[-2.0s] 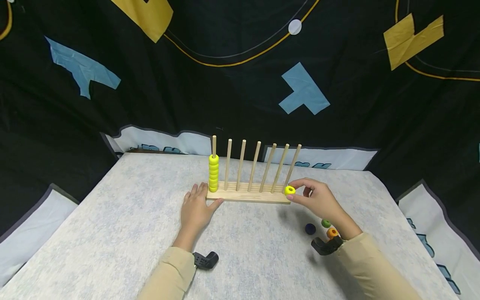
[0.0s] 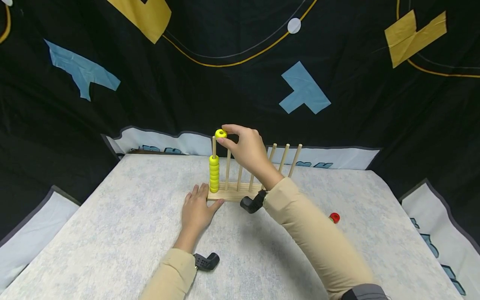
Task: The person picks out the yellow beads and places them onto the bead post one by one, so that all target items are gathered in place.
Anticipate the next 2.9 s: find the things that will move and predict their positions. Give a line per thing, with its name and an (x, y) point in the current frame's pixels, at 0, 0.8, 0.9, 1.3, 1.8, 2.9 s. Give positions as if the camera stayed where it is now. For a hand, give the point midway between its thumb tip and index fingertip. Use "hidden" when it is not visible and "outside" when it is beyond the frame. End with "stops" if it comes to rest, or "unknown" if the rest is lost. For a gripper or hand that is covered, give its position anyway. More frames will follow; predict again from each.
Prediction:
yellow bead: (221, 134) (215, 134) (214, 136) (214, 139) (215, 154) (215, 154)
right hand: (215, 135) (209, 135) (209, 136) (209, 140) (211, 140) (243, 163)

